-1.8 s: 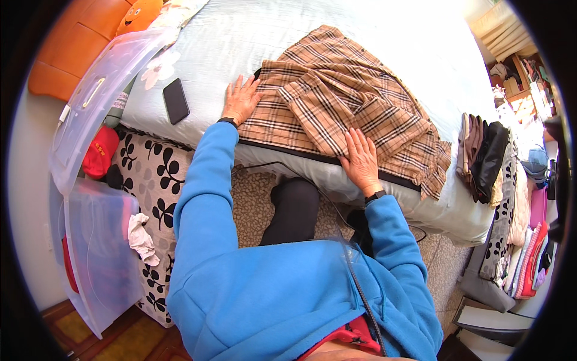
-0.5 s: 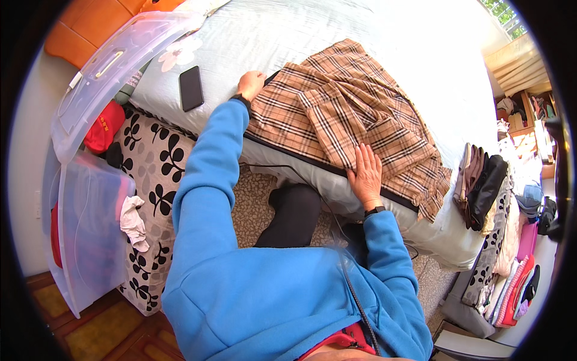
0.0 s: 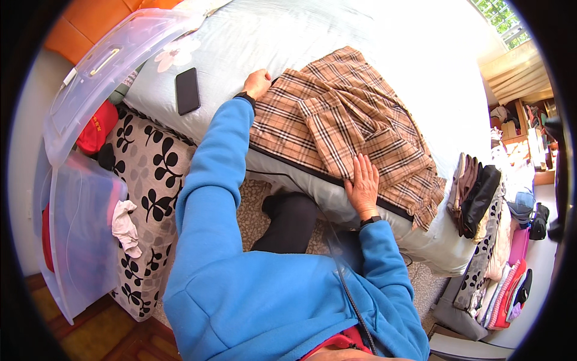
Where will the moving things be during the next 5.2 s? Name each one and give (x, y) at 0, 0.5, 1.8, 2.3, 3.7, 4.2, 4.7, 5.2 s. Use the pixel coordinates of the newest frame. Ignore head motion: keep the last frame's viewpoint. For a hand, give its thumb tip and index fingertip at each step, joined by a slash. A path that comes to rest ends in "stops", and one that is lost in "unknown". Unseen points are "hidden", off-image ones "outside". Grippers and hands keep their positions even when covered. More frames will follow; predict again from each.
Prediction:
left hand: (270, 82)/(268, 81) (276, 79)/(274, 81) (276, 79)/(272, 85) (271, 78)/(270, 78) (250, 96)/(249, 95) (239, 109)/(239, 109) (231, 130)/(232, 129) (228, 122)/(227, 117)

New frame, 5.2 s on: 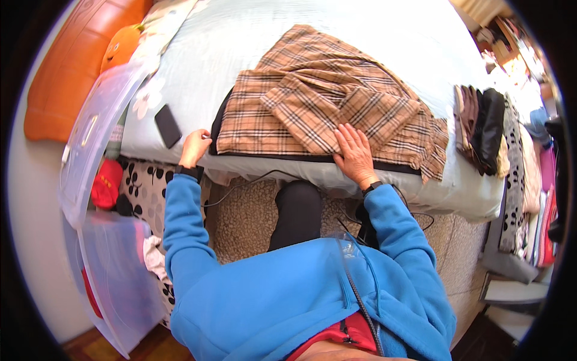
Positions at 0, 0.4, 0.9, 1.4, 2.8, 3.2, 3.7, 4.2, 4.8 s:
black and tan plaid jacket: (326, 106) (345, 105) (354, 111) (350, 111) (354, 117) (374, 122) (365, 122) (359, 114) (343, 121)
left hand: (213, 139)/(211, 135) (316, 134)/(321, 108) (344, 50)/(352, 46) (337, 44)/(336, 47) (400, 126)/(410, 107) (409, 89)/(406, 86) (414, 101)/(415, 97) (372, 153)/(385, 150) (295, 114)/(304, 102)
right hand: (338, 154)/(337, 130) (335, 155)/(336, 133) (428, 112)/(428, 106) (422, 118)/(425, 111) (438, 132)/(438, 129) (429, 141)/(431, 132) (379, 118)/(390, 101) (381, 121)/(380, 115) (420, 160)/(419, 154)

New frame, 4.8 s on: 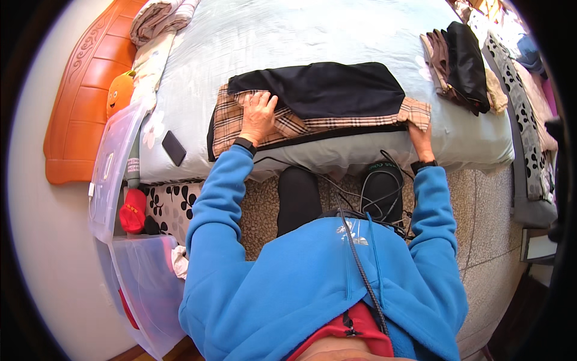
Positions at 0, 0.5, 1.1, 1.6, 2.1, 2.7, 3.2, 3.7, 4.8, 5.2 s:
black and tan plaid jacket: (316, 102) (309, 103) (310, 103) (315, 105) (312, 105) (319, 104) (332, 103) (336, 108) (332, 95) (323, 99)
left hand: (271, 109)/(275, 96) (234, 111)/(229, 104) (233, 142)/(231, 141) (227, 140)/(227, 140) (222, 142)/(216, 143) (223, 136)/(220, 137) (234, 135)/(232, 134) (252, 136)/(251, 136) (256, 114)/(251, 113) (251, 117)/(254, 115)
right hand: (406, 118)/(404, 113) (417, 118)/(414, 112) (425, 121)/(422, 113) (418, 118)/(414, 117) (429, 115)/(428, 115) (413, 104)/(407, 100) (435, 103)/(436, 100) (446, 120)/(447, 118) (310, 123)/(306, 121) (287, 135)/(284, 134)

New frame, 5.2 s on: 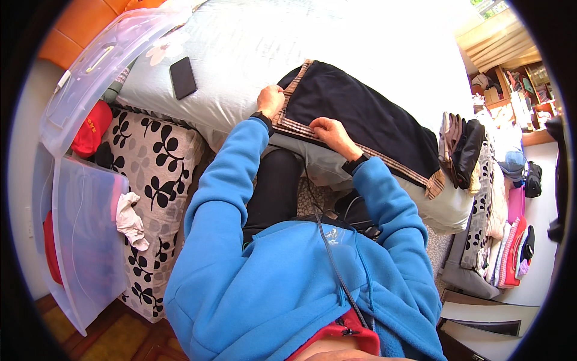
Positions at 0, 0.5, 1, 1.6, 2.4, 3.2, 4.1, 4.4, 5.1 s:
left hand: (281, 92)/(282, 93) (283, 97)/(286, 95) (287, 97)/(290, 99) (294, 82)/(289, 83) (284, 82)/(277, 76) (291, 94)/(292, 87) (289, 76)/(287, 83) (298, 67)/(296, 71) (291, 72)/(289, 70)
right hand: (313, 129)/(310, 126) (302, 107)/(294, 92) (297, 107)/(289, 88) (300, 109)/(298, 88) (297, 114)/(286, 97) (294, 111)/(287, 99) (296, 112)/(287, 95) stops

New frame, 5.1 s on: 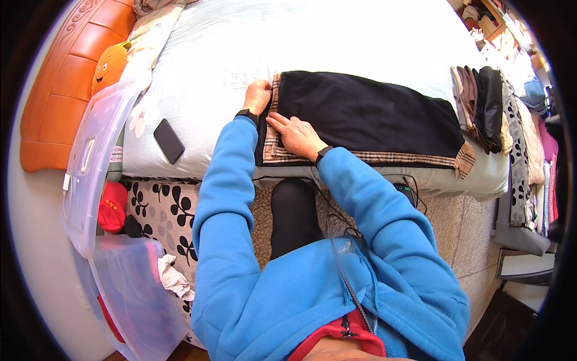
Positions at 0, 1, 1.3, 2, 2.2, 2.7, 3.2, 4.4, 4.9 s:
left hand: (271, 89)/(269, 87) (267, 98)/(263, 100) (261, 106)/(262, 107) (264, 98)/(263, 104) (267, 90)/(267, 93) (268, 94)/(265, 93) (266, 108)/(265, 112) (258, 114)/(260, 93) (260, 114)/(267, 100)

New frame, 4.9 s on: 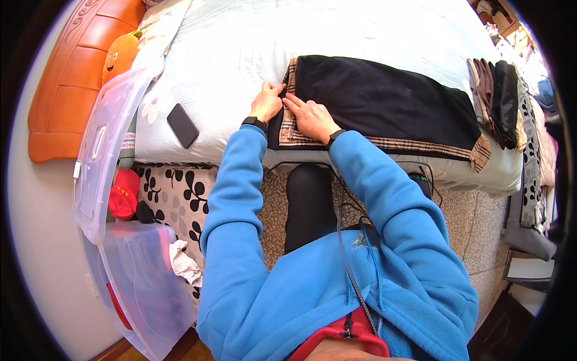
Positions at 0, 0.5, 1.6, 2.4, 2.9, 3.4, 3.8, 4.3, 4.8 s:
left hand: (276, 99)/(283, 85) (275, 99)/(280, 91) (279, 99)/(282, 94) (275, 106)/(272, 108) (275, 133)/(271, 135) (271, 141)/(266, 143) (271, 148)/(272, 144) (268, 149)/(266, 151) (276, 136)/(279, 126)
right hand: (300, 116)/(286, 100) (301, 114)/(286, 97) (293, 102)/(283, 89) stops

